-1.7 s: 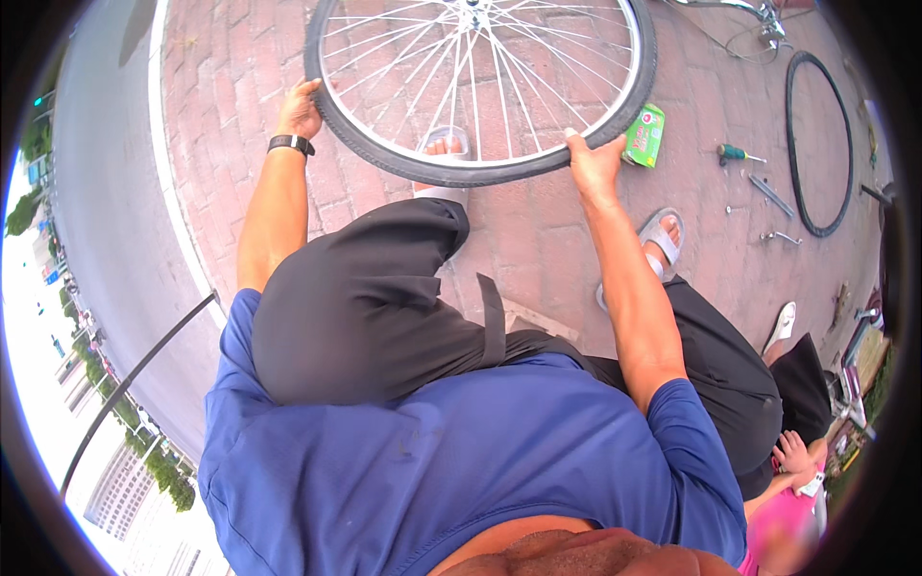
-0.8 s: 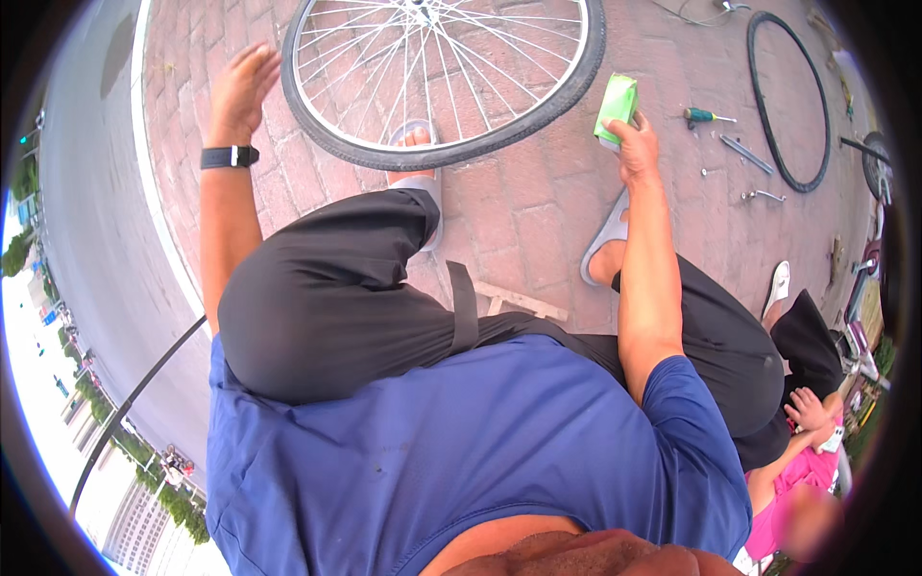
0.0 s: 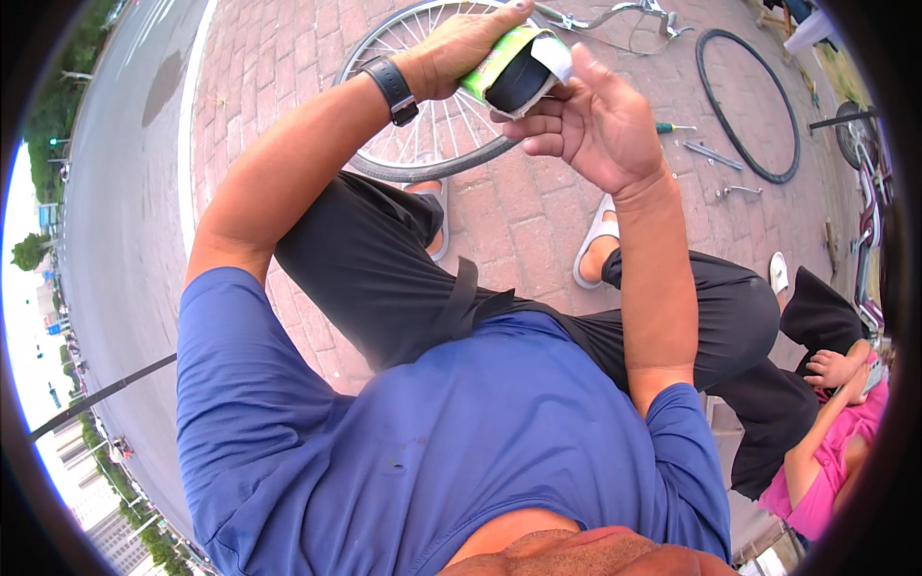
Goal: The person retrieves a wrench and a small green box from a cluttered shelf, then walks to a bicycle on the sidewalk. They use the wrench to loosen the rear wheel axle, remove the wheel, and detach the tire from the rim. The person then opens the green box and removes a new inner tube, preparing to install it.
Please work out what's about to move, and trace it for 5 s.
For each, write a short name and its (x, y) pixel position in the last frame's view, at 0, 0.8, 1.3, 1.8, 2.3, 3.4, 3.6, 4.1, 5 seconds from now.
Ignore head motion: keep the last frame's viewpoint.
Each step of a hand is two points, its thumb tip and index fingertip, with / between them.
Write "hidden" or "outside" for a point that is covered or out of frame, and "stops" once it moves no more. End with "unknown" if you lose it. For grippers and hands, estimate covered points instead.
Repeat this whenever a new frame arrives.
small green box: (516, 69) (518, 87) (534, 90) (567, 86) (528, 42) (572, 128) stops
black rubber inner tube: (519, 82) (559, 104) (582, 98) (606, 94) (628, 90) (620, 103) (608, 104) (602, 76) (528, 107)
left hand: (530, 13)/(540, 45) (518, 24)/(508, 50) (546, 35)/(506, 53) (530, 114)/(581, 40) (499, 75)/(511, 7) (581, 55)/(594, 41) (587, 49)/(606, 30) (601, 18)/(592, 17) outside
right hand: (579, 54)/(518, 79) (552, 117)/(551, 106) (552, 121)/(543, 114) (593, 112)/(578, 114) (668, 110)/(664, 127) (628, 114)/(607, 114) (616, 113)/(583, 118) (562, 117)/(574, 95) (714, 131)/(725, 126)

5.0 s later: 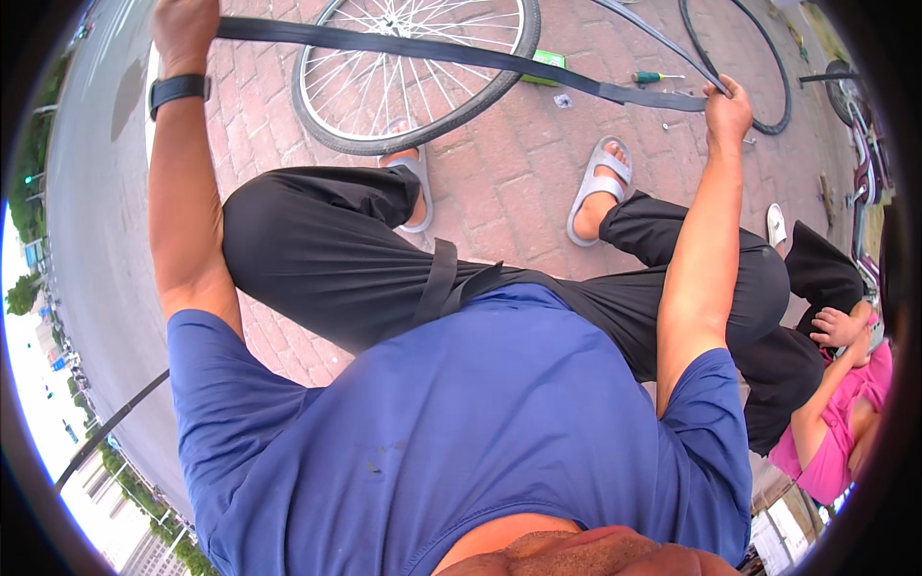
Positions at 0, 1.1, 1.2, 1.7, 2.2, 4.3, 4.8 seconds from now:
black rubber inner tube: (504, 62) (564, 95) (573, 98) (656, 122) (660, 79) hidden (406, 101)
left hand: outside outside outside (595, 43)/(578, 9) (671, 60)/(674, 68) unknown
right hand: (707, 81)/(717, 76) (749, 54)/(742, 56) (765, 56)/(758, 64) outside outside outside (475, 97)/(473, 94)

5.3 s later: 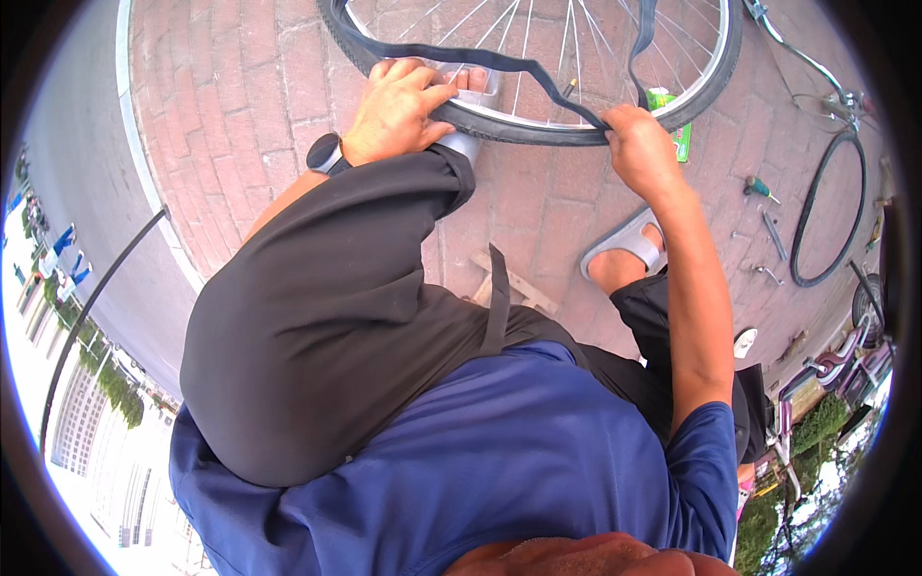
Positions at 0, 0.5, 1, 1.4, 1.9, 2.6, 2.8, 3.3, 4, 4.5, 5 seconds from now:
black rubber inner tube: (533, 68) (548, 72) (546, 70) (575, 93) (847, 368) (780, 353) (771, 333) (762, 341) (784, 339) (772, 322) (771, 374)
left hand: (442, 127)/(457, 89) (427, 131)/(443, 99) (421, 86)/(413, 68) (455, 26)/(470, 33) (748, 132)/(752, 42) (765, 341)/(776, 297) (750, 269)/(750, 217) (730, 250)/(728, 195) (734, 258)/(725, 198) (768, 375)/(797, 336) (761, 412)/(749, 400)
right hand: (615, 129)/(608, 123) (618, 129)/(615, 113) (617, 130)/(613, 115) (620, 164)/(611, 152) (831, 390)/(828, 359) (792, 385)/(800, 378) (788, 377)/(793, 376) (788, 383)/(799, 375) (782, 379)/(787, 381) (789, 393)/(798, 384) (797, 360)/(796, 361)

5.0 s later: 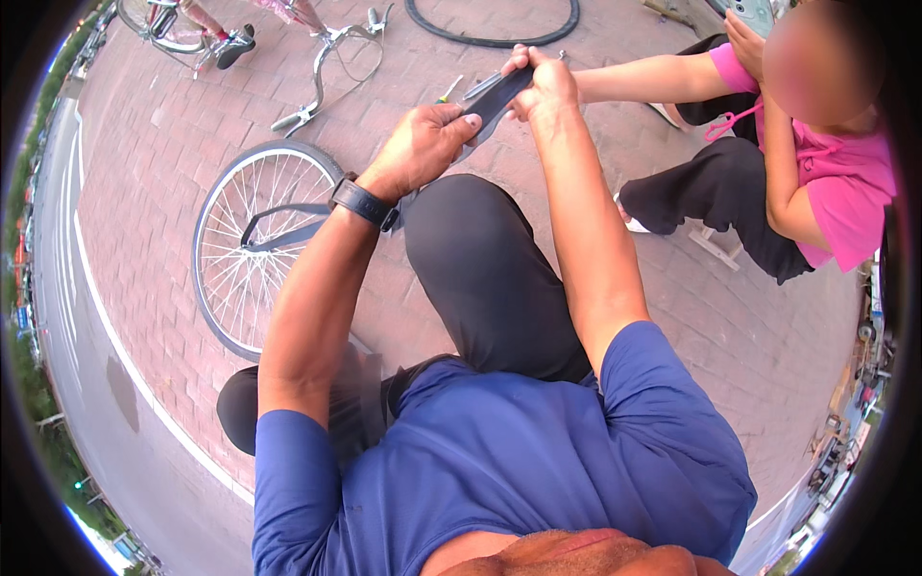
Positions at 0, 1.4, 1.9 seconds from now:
black rubber inner tube: (493, 101) (392, 193) (257, 264)
left hand: (478, 119)/(469, 144) (341, 217)/(333, 191) (257, 298)/(245, 277)
right hand: (523, 48)/(517, 52) (315, 177)/(320, 189) (261, 291)/(292, 291)

